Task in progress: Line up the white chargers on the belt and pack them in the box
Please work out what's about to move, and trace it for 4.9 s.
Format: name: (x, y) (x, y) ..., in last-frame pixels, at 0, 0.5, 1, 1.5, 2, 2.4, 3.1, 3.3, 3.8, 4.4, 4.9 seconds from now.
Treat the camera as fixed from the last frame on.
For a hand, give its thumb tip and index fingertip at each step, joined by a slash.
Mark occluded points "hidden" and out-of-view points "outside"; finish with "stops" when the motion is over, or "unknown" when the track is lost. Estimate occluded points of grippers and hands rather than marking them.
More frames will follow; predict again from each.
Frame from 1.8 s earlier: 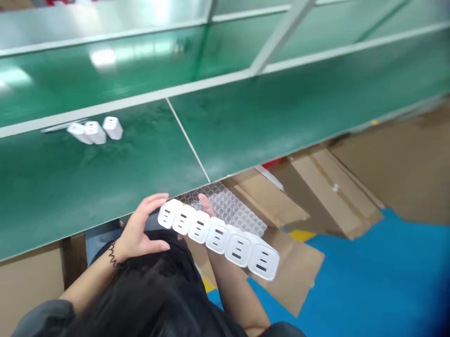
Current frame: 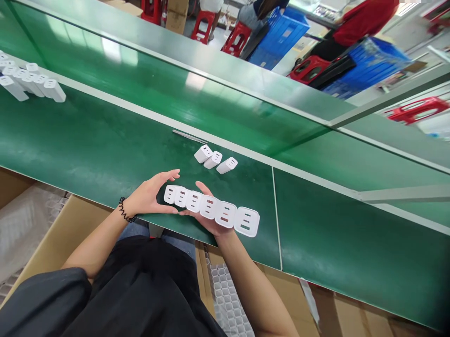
white charger: (169, 195) hidden hidden hidden (187, 190) (187, 190) (187, 190) (187, 190) (181, 184) (175, 178) (175, 179)
white charger: (181, 198) hidden hidden hidden hidden (188, 190) (191, 188) (191, 187) hidden hidden hidden
white charger: (208, 207) (199, 201) (207, 200) (207, 203) hidden hidden hidden hidden (211, 199) (203, 202) (205, 203)
white charger: (226, 214) (214, 204) (220, 204) (219, 203) (222, 209) (222, 210) (225, 211) (224, 209) (222, 208) (214, 210) (217, 205)
white charger: (247, 222) (232, 210) (234, 210) (232, 204) (258, 215) (251, 226) (241, 221) (237, 221) (234, 210) (224, 213) (226, 214)
left hand: (177, 212)/(179, 171) (201, 214)/(205, 189) (206, 211)/(207, 189) (205, 215)/(207, 192) (217, 217)/(224, 203) (215, 221)/(225, 200) (217, 207)/(231, 213) (221, 217)/(232, 204) (204, 213)/(214, 190) (204, 214)/(207, 194) (212, 212)/(209, 193)
right hand: (224, 204)/(197, 183) (225, 211)/(197, 192) (224, 209)/(217, 194) (231, 207)/(222, 198) (260, 215)/(251, 207) (253, 236)/(256, 212) (236, 224)/(242, 213) (230, 224)/(242, 210) (231, 214)/(238, 197) (213, 219)/(214, 192) (214, 212)/(215, 193)

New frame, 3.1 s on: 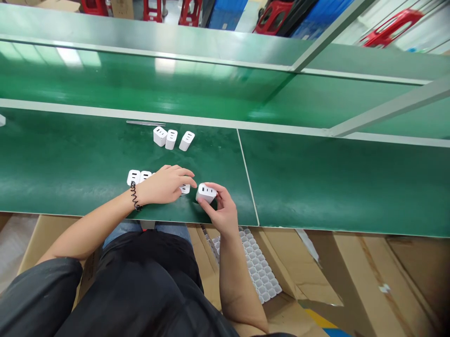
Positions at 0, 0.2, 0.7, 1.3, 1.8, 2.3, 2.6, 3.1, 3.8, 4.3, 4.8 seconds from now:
white charger: (134, 178) (134, 178) (131, 175) (128, 171) (128, 172) (127, 172) (127, 172) (126, 174) (130, 179) stops
white charger: (185, 187) (184, 186) (181, 186) (175, 190) (176, 182) (176, 183) (177, 183) (176, 183) (182, 162) (184, 157) (183, 157)
white charger: (207, 193) (201, 193) (198, 184) (188, 190) (189, 189) (189, 191) (189, 192) (188, 192) (186, 189) stops
left hand: (176, 186)/(193, 187) (182, 195)/(191, 179) (165, 196)/(170, 171) (167, 196)/(168, 177) (172, 192)/(168, 175) (172, 193)/(169, 175) (172, 193)/(169, 175) (173, 191)/(169, 176) (154, 157)/(156, 150) (151, 159)/(152, 163) (146, 171)/(149, 171)
right hand: (199, 197)/(204, 184) (193, 198)/(200, 181) (191, 188)/(196, 170) (176, 199)/(171, 173) (176, 191)/(173, 173) (178, 193)/(173, 175) (179, 193)/(172, 177) (176, 195)/(173, 177) (188, 174)/(191, 153) (188, 170)/(192, 148) (191, 169)/(192, 149)

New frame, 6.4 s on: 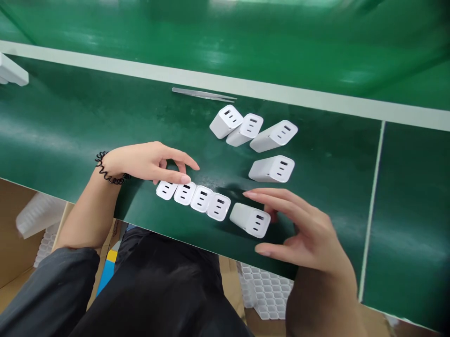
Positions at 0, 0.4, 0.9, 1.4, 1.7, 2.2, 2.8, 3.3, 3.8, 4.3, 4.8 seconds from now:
white charger: (167, 188) (175, 200) (177, 202) (173, 206) stops
white charger: (185, 193) (193, 202) (194, 205) (222, 180) (218, 189) (225, 189) (225, 187) (223, 186) (222, 187) (225, 182) (222, 172)
white charger: (202, 198) (211, 205) (206, 213) stops
white charger: (219, 207) (230, 211) (228, 216) (227, 222) stops
left hand: (185, 181)/(197, 170) (188, 191)/(203, 187) (189, 190)/(199, 186) (192, 195)/(212, 140) (210, 210)/(236, 153) (212, 214)/(241, 156) (213, 206)/(245, 166) (211, 205)/(247, 162) (209, 204)/(247, 166) (202, 186)/(248, 157) (199, 174)/(237, 151)
right hand: (248, 238)/(248, 196) (229, 221)/(229, 193) (193, 223)/(195, 190) (218, 187)/(286, 135) (211, 190)/(274, 174) (214, 193)/(287, 165) (212, 189)/(270, 161) (214, 188)/(280, 162) (216, 186)/(265, 156) (222, 179)/(271, 149) (221, 178)/(236, 137)

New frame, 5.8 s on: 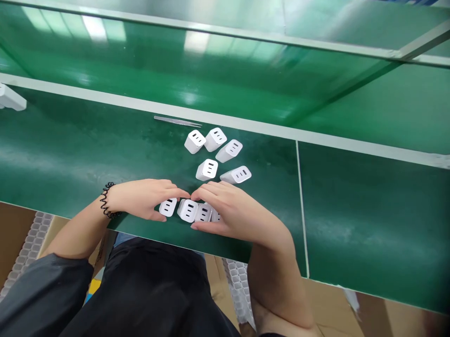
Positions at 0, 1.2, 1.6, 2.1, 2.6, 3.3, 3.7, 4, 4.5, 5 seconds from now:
white charger: (168, 207) hidden hidden hidden hidden (173, 196) (173, 198) (169, 195) (166, 192) (165, 194)
white charger: (187, 211) (187, 197) (185, 194) (184, 194) (183, 193) (181, 197) (182, 199) (180, 197) stops
white charger: (203, 213) (206, 198) (203, 194) (201, 196) (200, 194) (199, 199) (199, 202) (194, 200) stops
white charger: (217, 216) (225, 202) (222, 199) (221, 200) (219, 200) (219, 206) (220, 210) (211, 203) (206, 205) (205, 205)
left hand: (165, 217)/(188, 198) (200, 208)/(203, 185) (198, 204)/(201, 180) (195, 206)/(199, 181) (194, 204)/(199, 181) (193, 209)/(199, 186) (193, 211)/(199, 190) (190, 208)/(192, 188) (172, 215)/(187, 179) (170, 221)/(187, 180)
right hand: (194, 224)/(194, 204) (212, 203)/(208, 187) (211, 204)/(206, 180) (214, 202)/(204, 182) (212, 200)/(203, 181) (208, 205)/(200, 186) (206, 209)/(202, 193) (201, 205)/(200, 196) (194, 211)/(194, 192) (192, 214)/(192, 191)

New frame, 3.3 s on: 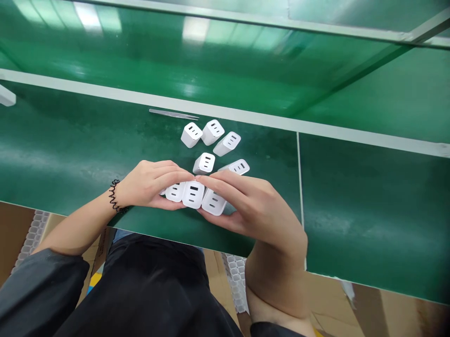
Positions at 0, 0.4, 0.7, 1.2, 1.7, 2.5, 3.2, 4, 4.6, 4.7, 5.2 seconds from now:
white charger: (163, 192) (163, 193) (162, 191) (161, 188) (161, 189) (139, 182) stops
white charger: (204, 164) (204, 164) (204, 164) (204, 164) (204, 164) (204, 164) (173, 142) (163, 143) (156, 143) (161, 142) hidden
white charger: (237, 168) (237, 168) (237, 168) (237, 168) (237, 168) (234, 169) (240, 143) (226, 142) (216, 142) (216, 141) (212, 140)
white charger: (214, 201) (215, 205) (206, 198) (202, 200) stops
white charger: (191, 135) (191, 135) (191, 135) (191, 135) (191, 135) (191, 135) (191, 135) (190, 142) (176, 141) (176, 141) hidden
white charger: (212, 132) (212, 132) (212, 132) (212, 132) (212, 132) (212, 132) (212, 132) (205, 140) (189, 141) (189, 140) (186, 143)
white charger: (227, 143) (227, 143) (227, 143) (227, 143) (227, 143) (227, 143) (227, 138) (217, 146) (202, 140) stops
left hand: (188, 204)/(193, 181) (188, 206)/(194, 185) (185, 204)/(187, 183) (167, 211)/(183, 174) (166, 216)/(183, 175) (191, 186)/(184, 161) (179, 153)/(181, 134) (191, 164)/(206, 122) (167, 153)/(168, 108) (165, 153)/(170, 109) (193, 158)/(198, 121)
right hand: (203, 200)/(194, 180) (201, 204)/(197, 188) (197, 200)/(195, 191) (190, 206)/(190, 187) (188, 209)/(189, 186) (226, 173)/(236, 143) (226, 147)/(229, 131) (213, 160)/(207, 125) (212, 152)/(202, 127) (211, 152)/(202, 128) (207, 153)/(210, 117)

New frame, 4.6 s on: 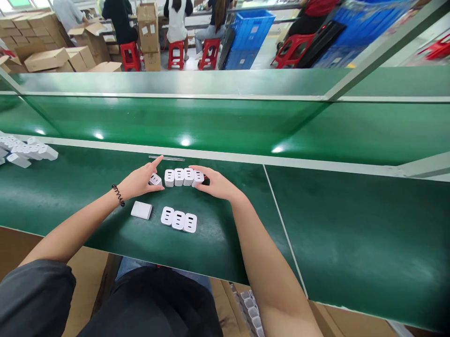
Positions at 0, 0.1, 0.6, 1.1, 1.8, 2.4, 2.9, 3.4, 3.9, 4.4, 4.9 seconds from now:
white charger: (141, 210) (141, 210) (141, 210) (141, 210) (141, 210) (141, 210) (141, 210) (141, 210) (154, 213) hidden hidden
white charger: (155, 180) (158, 178) hidden hidden hidden (8, 179) hidden hidden hidden hidden hidden
white charger: (167, 216) (167, 216) (167, 216) (167, 216) (167, 216) (167, 216) (167, 216) (167, 216) (164, 214) (151, 219) (22, 293)
white charger: (179, 220) (179, 220) (179, 220) (179, 220) (179, 220) (179, 220) (179, 220) (179, 220) (173, 218) (161, 222) (31, 290)
white charger: (199, 177) (198, 176) (196, 176) (185, 182) (74, 180) (48, 170) hidden hidden hidden hidden hidden
white charger: (191, 223) (191, 223) (191, 223) (191, 223) (191, 223) (191, 223) (191, 223) (191, 223) (186, 221) (174, 222) (56, 280)
white charger: (169, 178) (169, 178) hidden hidden hidden (24, 173) hidden hidden hidden hidden hidden
white charger: (179, 177) (178, 176) (176, 179) (123, 181) (60, 183) (29, 174) hidden hidden hidden hidden hidden
white charger: (188, 176) (188, 176) (186, 176) (175, 181) (69, 181) (40, 173) hidden hidden hidden hidden hidden
left hand: (163, 187)/(162, 156) (162, 186)/(164, 157) (183, 190)/(184, 164) (180, 190)/(178, 173) (73, 184)/(70, 176) (9, 175)/outside unknown
right hand: (197, 184)/(188, 167) (196, 185)/(188, 167) (193, 186)/(192, 160) (179, 189)/(182, 162) (74, 187)/(65, 169) (46, 178)/(48, 162) (81, 178)/(74, 166) (186, 236)/(192, 205) (184, 231)/(184, 208) (170, 232)/(171, 208) (66, 284)/(48, 270)

